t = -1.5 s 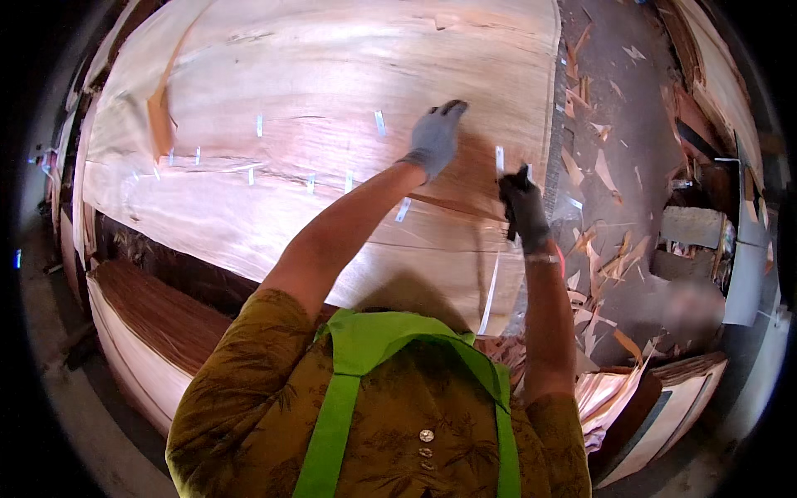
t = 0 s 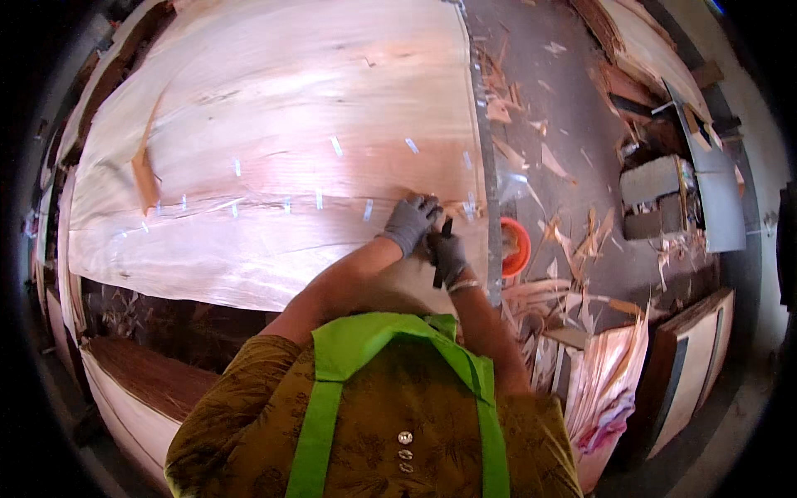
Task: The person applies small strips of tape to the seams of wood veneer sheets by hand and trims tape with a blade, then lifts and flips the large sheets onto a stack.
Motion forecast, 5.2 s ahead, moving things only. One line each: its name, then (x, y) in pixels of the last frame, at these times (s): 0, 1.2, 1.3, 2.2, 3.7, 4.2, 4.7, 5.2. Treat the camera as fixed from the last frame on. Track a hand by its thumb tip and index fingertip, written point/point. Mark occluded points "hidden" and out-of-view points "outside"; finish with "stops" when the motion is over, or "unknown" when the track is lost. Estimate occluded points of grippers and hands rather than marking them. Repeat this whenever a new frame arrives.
large pale veneer sheet: (293, 143) (244, 203) (236, 207) (220, 218) (261, 169) stops
orange veneer offcut with thin tail: (144, 177) (144, 177) (144, 177) (144, 177) (142, 192) (293, 98) (360, 193) (369, 192)
black utility knife: (442, 249) hidden hidden hidden hidden hidden (467, 252) (445, 231)
left hand: (426, 219)/(438, 206) (235, 307)/(244, 316) (223, 302)/(233, 310) (223, 314)/(230, 317) (145, 222)/(136, 227) (234, 140)/(241, 121) (308, 221)/(310, 198) (326, 222)/(330, 177)
right hand: (430, 231)/(433, 227) (489, 251)/(498, 230) (490, 256)/(501, 241) (457, 302)/(455, 303) (428, 334)/(428, 331) (428, 316)/(422, 315) (461, 249)/(457, 247) (425, 229)/(431, 213)

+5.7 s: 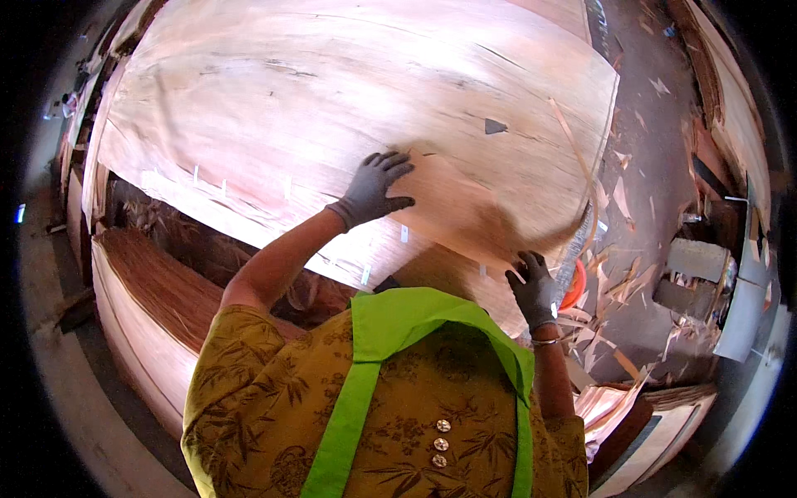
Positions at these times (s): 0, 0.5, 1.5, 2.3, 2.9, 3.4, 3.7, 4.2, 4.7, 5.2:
orange veneer offcut with thin tail: (463, 205) (462, 211) (492, 151) (471, 149) (476, 148) (488, 154) (470, 159) (472, 173) (482, 163) (479, 158)
black utility knife: (516, 260) (504, 233) (536, 151) (482, 121) (504, 131) (548, 191) (480, 134) (460, 126) (539, 163) (521, 134)
left hand: (408, 209)/(413, 172) (423, 180)/(429, 160) (455, 123)/(459, 94) (443, 121)/(442, 111) (445, 123)/(447, 111) (447, 121)/(447, 110) (445, 124)/(447, 113) (446, 125)/(447, 107) (445, 127)/(455, 110) (445, 124)/(454, 108)
right hand: (509, 272)/(518, 256) (499, 235)/(510, 228) (527, 155)/(530, 155) (487, 129)/(489, 126) (510, 134)/(513, 131) (552, 198)/(556, 198) (483, 149)/(486, 142) (466, 131)/(468, 129) (547, 168)/(547, 164) (522, 136)/(526, 128)

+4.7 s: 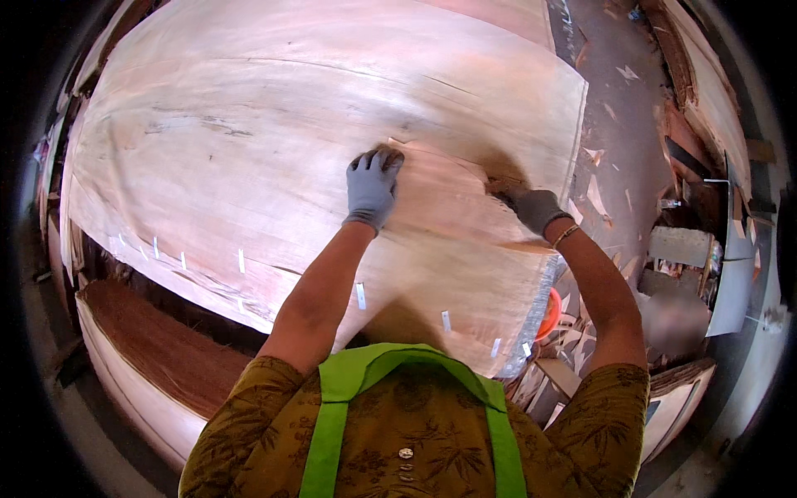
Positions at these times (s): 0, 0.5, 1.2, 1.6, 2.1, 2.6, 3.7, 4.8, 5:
orange veneer offcut with thin tail: (442, 199) (439, 193) (451, 209) (445, 206) (409, 289) stops
black utility knife: (503, 197) (480, 170) (549, 250) (482, 260) (513, 318) (535, 367) (505, 218) (432, 155) (432, 181)
long white tape strip: hidden hidden hidden hidden hidden hidden (486, 224) (449, 250) (446, 252)
left hand: (394, 176)/(403, 156) (394, 173)/(402, 153) (393, 175)/(402, 155) (397, 155)/(400, 151) (379, 159)/(392, 147) (380, 162)/(396, 147) (472, 193)/(487, 184) (395, 163)/(409, 150) (402, 171)/(412, 156)
right hand: (512, 202)/(512, 196) (481, 173)/(486, 161) (548, 252)/(560, 228) (486, 259)/(488, 258) (520, 345)/(527, 334) (528, 366)/(530, 361) (491, 214)/(488, 223) (412, 162)/(416, 171) (411, 187)/(414, 195)

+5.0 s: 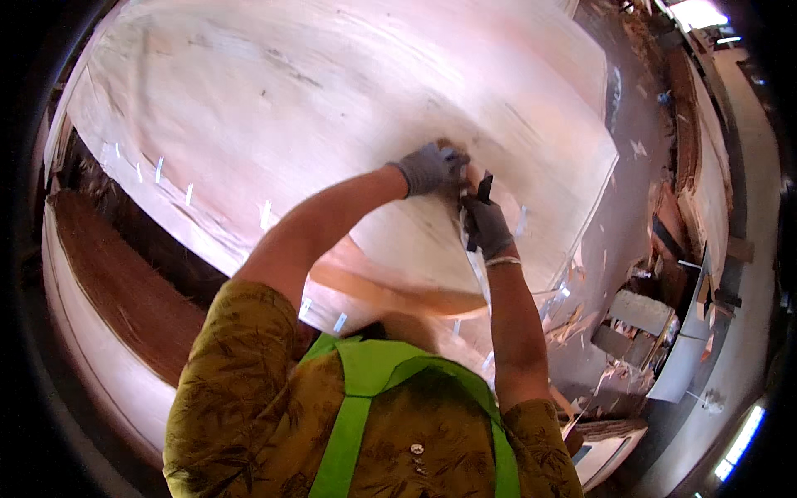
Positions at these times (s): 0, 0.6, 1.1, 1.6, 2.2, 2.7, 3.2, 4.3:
orange veneer offcut with thin tail: (386, 289) (397, 265) (440, 241) (286, 195) (171, 217) (120, 183) (135, 91) (105, 134)
black utility knife: (482, 197) (645, 321) hidden hidden hidden (85, 177) (120, 97) hidden
long white tape strip: (476, 264) (604, 291) (578, 454) hidden hidden hidden hidden hidden
left hand: (457, 178)/(470, 169) (426, 287)/(453, 252) (386, 297)/(398, 283) (199, 284)/(197, 267) (112, 263)/(112, 253) (65, 223)/(57, 212) (64, 195)/(62, 189) (93, 65)/(93, 60)
right hand: (462, 196)/(461, 204) (624, 298)/(623, 282) (635, 486)/(637, 481) (368, 366)/(365, 366) (119, 250)/(113, 227) (85, 179)/(85, 178) (117, 109)/(120, 105) (90, 167)/(89, 171)

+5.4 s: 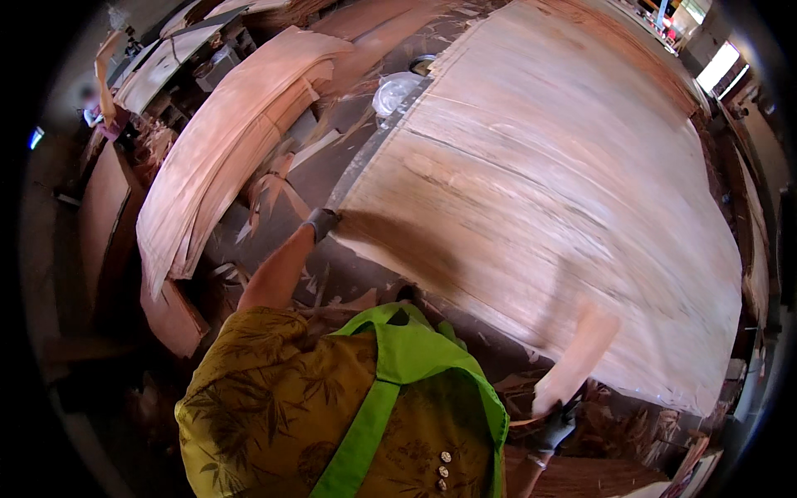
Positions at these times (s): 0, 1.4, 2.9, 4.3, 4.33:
large pale veneer sheet: (548, 230) (530, 230) stops
orange veneer offcut with thin tail: (579, 355) (590, 296) stops
black utility knife: (568, 406) (433, 356) (449, 357) (434, 255) (432, 255)
long white tape strip: hidden (404, 342) (415, 350) (414, 215) (411, 216)
left hand: (340, 221)/(341, 218) (355, 192)/(368, 175) (358, 185)/(369, 171) (413, 187)/(425, 197) (412, 186)/(423, 194)
right hand: (562, 404)/(574, 396) (420, 350)/(418, 346) (440, 358)/(442, 357) (406, 252)/(407, 243) (405, 253)/(405, 245)

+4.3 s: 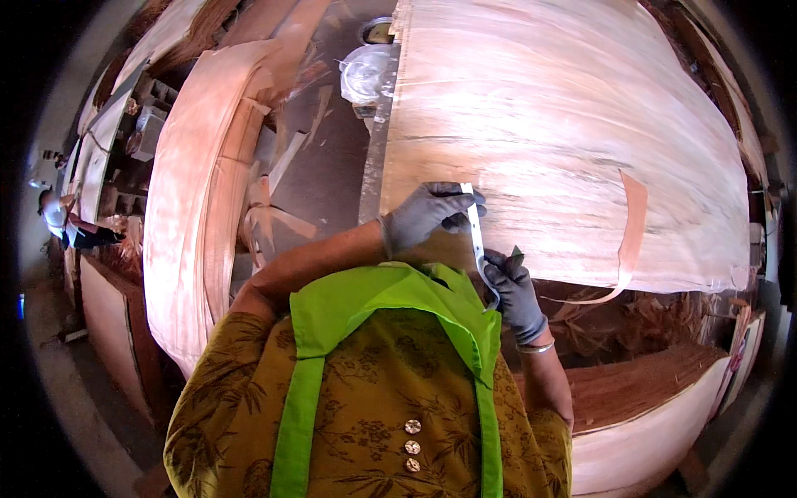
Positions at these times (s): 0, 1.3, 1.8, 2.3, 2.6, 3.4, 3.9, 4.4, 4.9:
black utility knife: (513, 263) (424, 204) (426, 206) (406, 206) (421, 220) (451, 260) (452, 261) (437, 260) (457, 227)
long white tape strip: (476, 230) (410, 173) (412, 171) (400, 181) (407, 194) (433, 236) (432, 247) (429, 244) (438, 222)
left hand: (467, 198)/(478, 200) (409, 144)/(424, 124) (406, 150)/(420, 132) (397, 150)/(418, 154) (398, 149)/(418, 153) (407, 236)/(436, 212) (404, 248)/(431, 236) (413, 226)/(432, 222) (422, 201)/(441, 201)
right hand: (485, 272)/(478, 261) (410, 195)/(407, 194) (411, 196)/(406, 196) (389, 195)/(387, 194) (405, 210)/(405, 207) (434, 250)/(433, 251) (434, 250)/(433, 254) (425, 250)/(423, 249) (439, 217)/(435, 220)

